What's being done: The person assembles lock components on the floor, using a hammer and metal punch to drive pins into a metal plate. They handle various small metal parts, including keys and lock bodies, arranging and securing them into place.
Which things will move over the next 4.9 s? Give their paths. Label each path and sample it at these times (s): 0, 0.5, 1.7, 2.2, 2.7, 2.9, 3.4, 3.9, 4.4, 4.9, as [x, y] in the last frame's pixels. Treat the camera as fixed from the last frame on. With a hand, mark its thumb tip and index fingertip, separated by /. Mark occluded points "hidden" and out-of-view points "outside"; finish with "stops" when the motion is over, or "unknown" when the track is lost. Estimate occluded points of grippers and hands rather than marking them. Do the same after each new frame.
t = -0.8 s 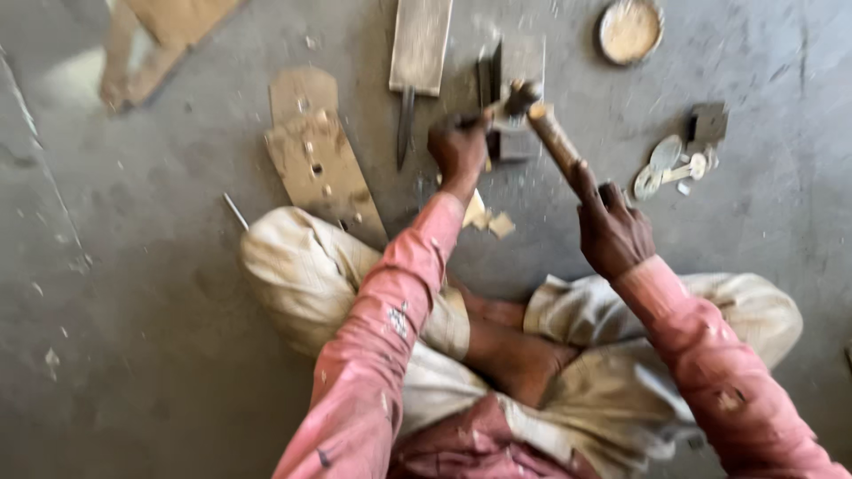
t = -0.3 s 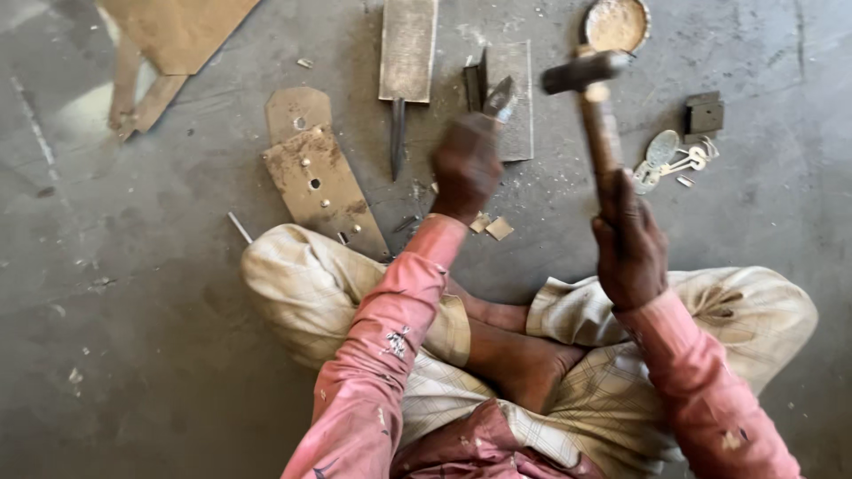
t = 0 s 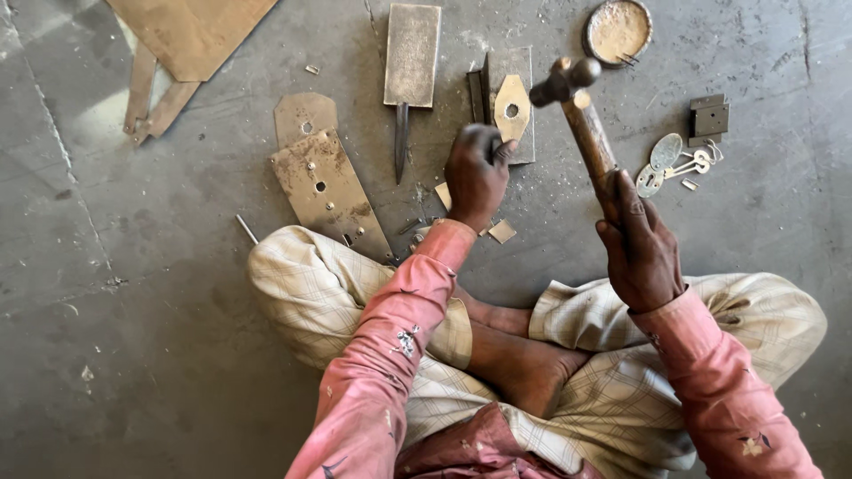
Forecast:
ball-peen hammer with wooden handle: [592, 144] [555, 132] [593, 167] [590, 298] stops
diamond-shaped brass plate with hole: [511, 109] [508, 103] [513, 115] [513, 115] [513, 115] [513, 115] [513, 115] [526, 113] [528, 160] [519, 153]
rectangular lock plate with pins: [329, 200] [329, 200] [329, 200] [333, 202] [283, 178] [276, 164] stops
thin metal punch: [248, 230] [248, 230] [248, 230] [248, 230] [248, 230] [248, 230] [253, 233] [393, 166] [439, 80] [524, 105]
left hand: [517, 144]/[497, 139] [506, 133]/[484, 140] [488, 118]/[468, 118] [364, 191]/[315, 159] [320, 166]/[243, 142] [240, 198]/[209, 187] [265, 230]/[257, 208] [389, 176]/[382, 173] [460, 73]/[455, 71] [529, 101]/[531, 86]
right hand: [605, 226]/[627, 174] [581, 194]/[583, 146] [595, 228]/[614, 178] [592, 277]/[602, 259] [582, 255]/[589, 241] [582, 258]/[591, 245] [592, 240]/[599, 228] [529, 125]/[544, 117] [539, 169]/[541, 168] [528, 159]/[531, 159]

